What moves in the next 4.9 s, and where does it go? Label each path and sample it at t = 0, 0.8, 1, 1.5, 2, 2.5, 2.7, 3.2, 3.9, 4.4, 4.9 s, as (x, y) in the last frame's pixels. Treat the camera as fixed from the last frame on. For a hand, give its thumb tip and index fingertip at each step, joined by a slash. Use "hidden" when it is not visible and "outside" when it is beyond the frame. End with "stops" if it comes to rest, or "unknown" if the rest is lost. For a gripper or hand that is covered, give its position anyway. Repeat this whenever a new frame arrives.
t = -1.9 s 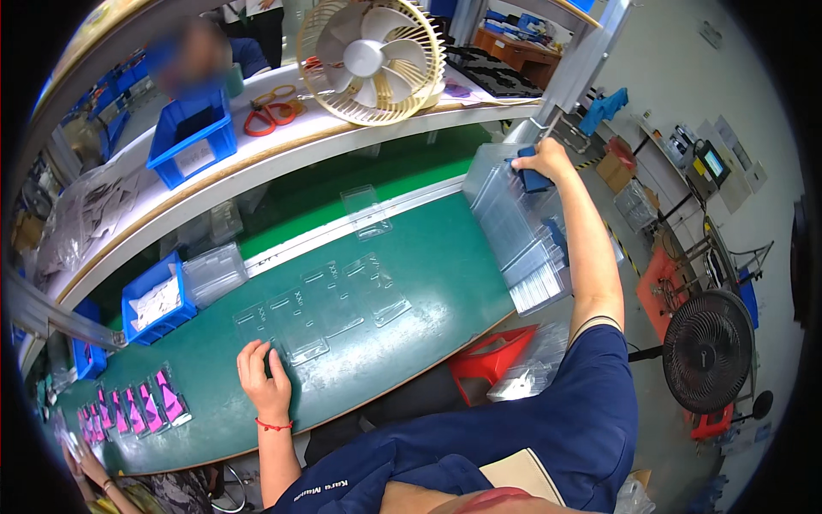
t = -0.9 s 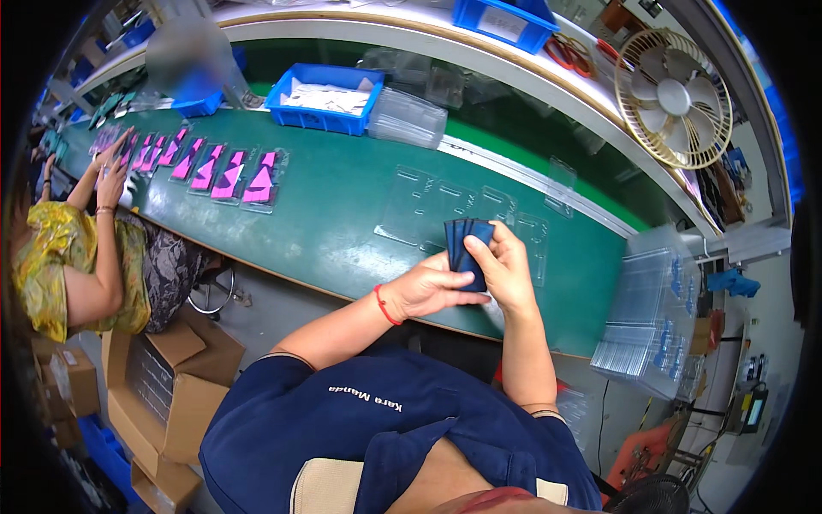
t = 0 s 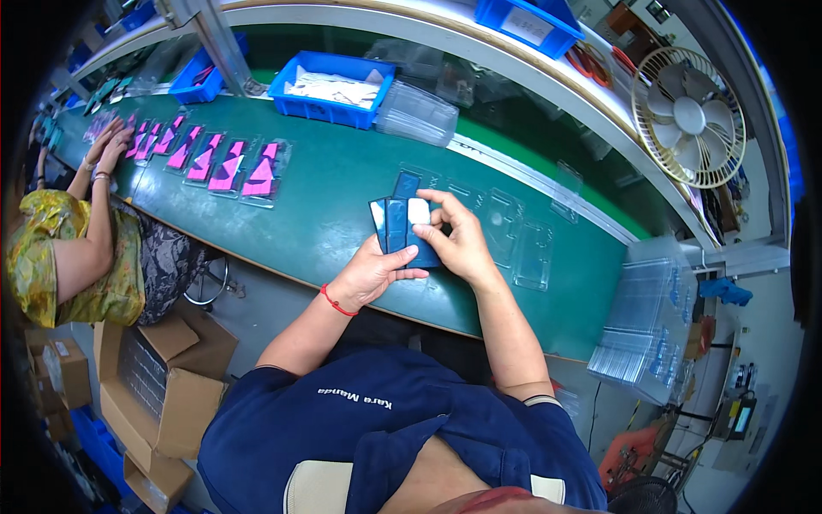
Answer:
dark blue flat piece: (417, 238) (391, 201) stops
dark blue flat piece: hidden (514, 225) (502, 235) (485, 224) stops
dark blue flat piece: (384, 225) (440, 227) (452, 228) (562, 254) (520, 254) stops
white triangle piece: hidden hidden hidden hidden hidden hidden hidden (360, 69) (380, 201) stops
left hand: (411, 245)/(415, 217) (447, 246)/(433, 209) (451, 246)/(435, 208) (501, 275)/(523, 237) (476, 263)/(498, 222) (359, 106)/(369, 82) (356, 106)/(370, 92) (352, 70)/(354, 69) (381, 214)/(376, 202) (359, 107)/(364, 88) (350, 75)/(346, 76)
right hand: (419, 226)/(424, 192) (506, 218)/(520, 199) (496, 223)/(524, 203) (543, 248)/(561, 234) (480, 265)/(516, 242) (467, 272)/(508, 237) (468, 272)/(504, 235) (472, 268)/(507, 234) (423, 228)/(430, 209) (432, 222)/(439, 209) (425, 220)/(429, 214)

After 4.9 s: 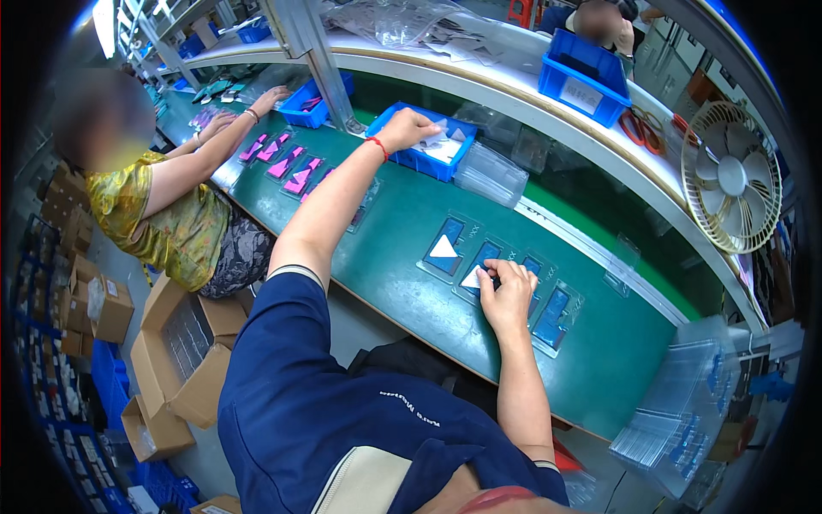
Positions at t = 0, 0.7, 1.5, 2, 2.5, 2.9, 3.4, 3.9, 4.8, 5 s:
clear plastic blister tray: (447, 247) (447, 247) (447, 247) (412, 227) (381, 210) stops
clear plastic blister tray: (528, 278) (528, 278) (528, 278) (528, 278) (454, 245) stops
clear plastic blister tray: (555, 319) (555, 319) (555, 319) (550, 310) (481, 267) stops
dark blue flat piece: (448, 240) (448, 240) (448, 240) (413, 220) (383, 204) stops
dark blue flat piece: (529, 271) (529, 271) (529, 271) (529, 271) (456, 236) stops
dark blue flat piece: (552, 317) (552, 317) (552, 317) (551, 300) (482, 260) stops
white triangle piece: (443, 248) (443, 248) (443, 248) (409, 230) (378, 214) stops
white triangle piece: (473, 279) (398, 238) stops
white triangle piece: hidden (504, 274) (519, 292) (519, 292) (452, 250) stops
white triangle piece: hidden hidden (562, 299) (555, 312) (481, 267) stops
bunch of white triangle pieces: (434, 130) (512, 254) (491, 215) hidden hidden hidden hidden hidden hidden hidden
left hand: (438, 132)/(434, 132) (511, 258)/(514, 257) (490, 204)/(498, 195) (479, 237)/(477, 215) (454, 231)/(443, 205) (519, 391)/(544, 372) (502, 402)/(535, 396) (501, 403)/(534, 396) (499, 390)/(532, 387) (499, 390)/(532, 389)
right hand: (482, 272)/(488, 267) (521, 267)/(527, 268) (560, 302)/(568, 298) (511, 336)/(543, 292) (451, 288)/(479, 245) (643, 360)/(670, 343) (674, 425)/(691, 419) (703, 434)/(716, 426) (553, 487)/(552, 503) (551, 484)/(558, 500)

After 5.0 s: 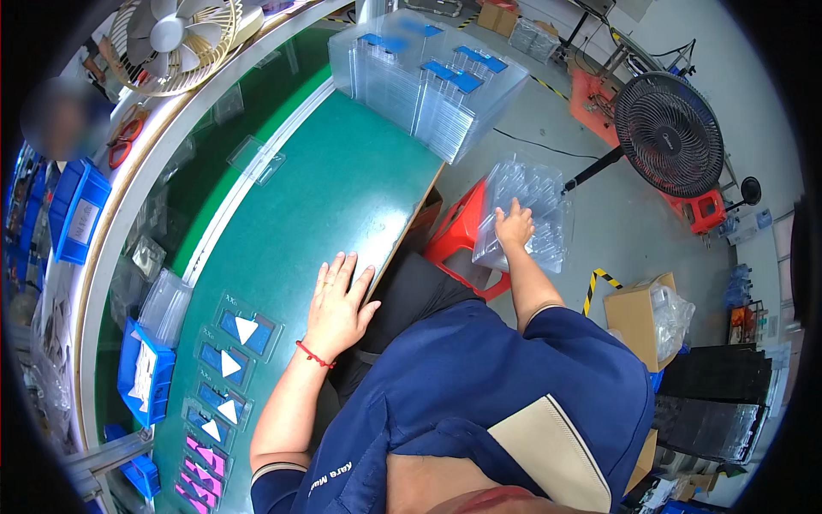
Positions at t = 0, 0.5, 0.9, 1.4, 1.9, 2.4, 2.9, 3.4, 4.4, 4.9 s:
right hand: (499, 211)/(517, 200) (488, 215)/(504, 199) (485, 215)/(504, 196) (492, 218)/(511, 201) (487, 220)/(506, 202) (485, 216)/(504, 191) (488, 205)/(507, 189) (504, 190)/(528, 180) (510, 188)/(531, 179) unknown

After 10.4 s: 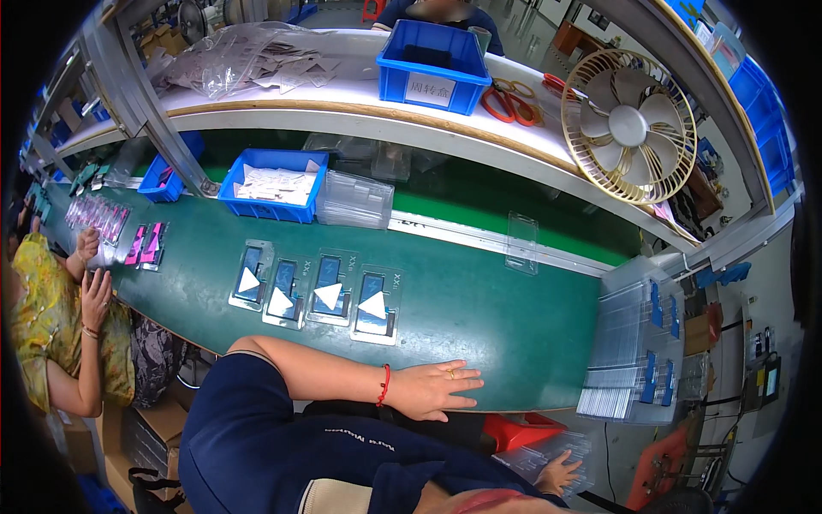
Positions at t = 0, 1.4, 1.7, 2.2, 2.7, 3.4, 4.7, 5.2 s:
clear plastic blister tray: (250, 274) (250, 274) (250, 274) (250, 274) (250, 274) (194, 264) (188, 263) (188, 263)
clear plastic blister tray: (285, 292) (285, 292) (285, 292) (285, 292) (285, 292) (217, 282) (210, 279) (210, 279)
clear plastic blister tray: (333, 287) (333, 287) (333, 287) (333, 287) (333, 287) (247, 272) stops
clear plastic blister tray: (375, 305) (375, 305) (375, 305) (375, 305) (375, 305) (282, 278) (283, 287) (283, 287)
dark blue flat piece: (252, 265) (252, 265) (252, 265) (252, 265) (252, 265) (196, 256) (189, 255) (189, 255)
dark blue flat piece: (285, 281) (285, 281) (285, 281) (285, 281) (285, 281) (218, 272) (210, 270) (210, 270)
dark blue flat piece: (330, 275) (330, 275) (330, 275) (330, 275) (330, 275) (247, 264) stops
white triangle piece: (248, 279) (248, 279) (248, 279) (248, 279) (248, 279) (192, 267) stops
white triangle piece: (279, 301) (279, 301) (279, 301) (279, 301) (279, 301) (213, 289) (206, 288) (206, 288)
white triangle piece: (329, 294) (329, 294) (329, 294) (329, 294) (329, 294) (245, 281) stops
clear plastic blister tray: (521, 243) (521, 243) (521, 243) (521, 243) (521, 243) (521, 243) (464, 307) (467, 315)
left hand: (443, 421)/(474, 403) (447, 420)/(477, 403) (448, 419)/(478, 402) (447, 419)/(478, 402) (456, 356)/(459, 318) (316, 291)/(299, 247) (446, 317)/(458, 303) (443, 307)/(446, 302)

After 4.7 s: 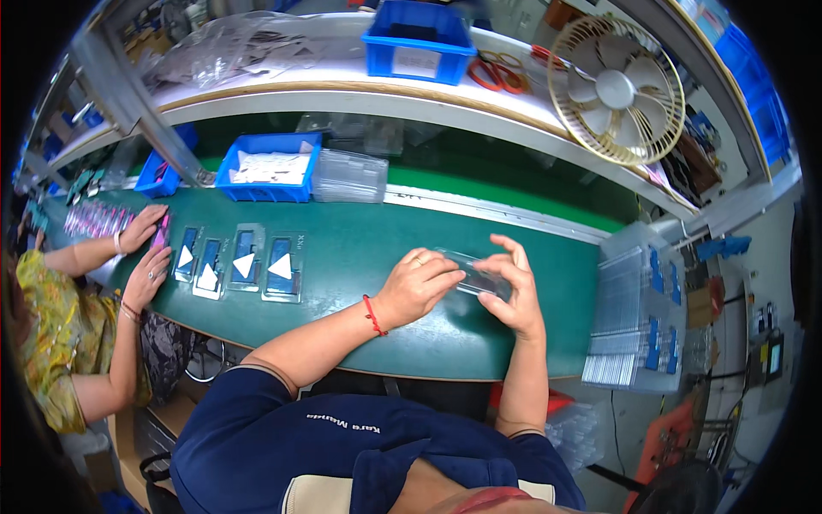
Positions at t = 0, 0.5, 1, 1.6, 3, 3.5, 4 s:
clear plastic blister tray: (467, 274) (469, 282) (505, 269) (516, 288) stops
clear plastic blister tray: hidden hidden hidden hidden (438, 250) (439, 249) (419, 233)
clear plastic blister tray: hidden hidden hidden hidden hidden (486, 267) (500, 275)
left hand: (450, 288)/(460, 273) (446, 278)/(448, 273) (443, 271)/(446, 265) (452, 295)/(455, 289) (429, 245)/(427, 250) (427, 243)/(428, 250) (411, 226)/(411, 232)
right hand: (482, 294)/(484, 261) (462, 263)/(494, 233) (479, 281)/(506, 244) (541, 167)/(552, 156) (441, 258)/(454, 222) (446, 270)/(480, 239) (438, 265)/(473, 243)

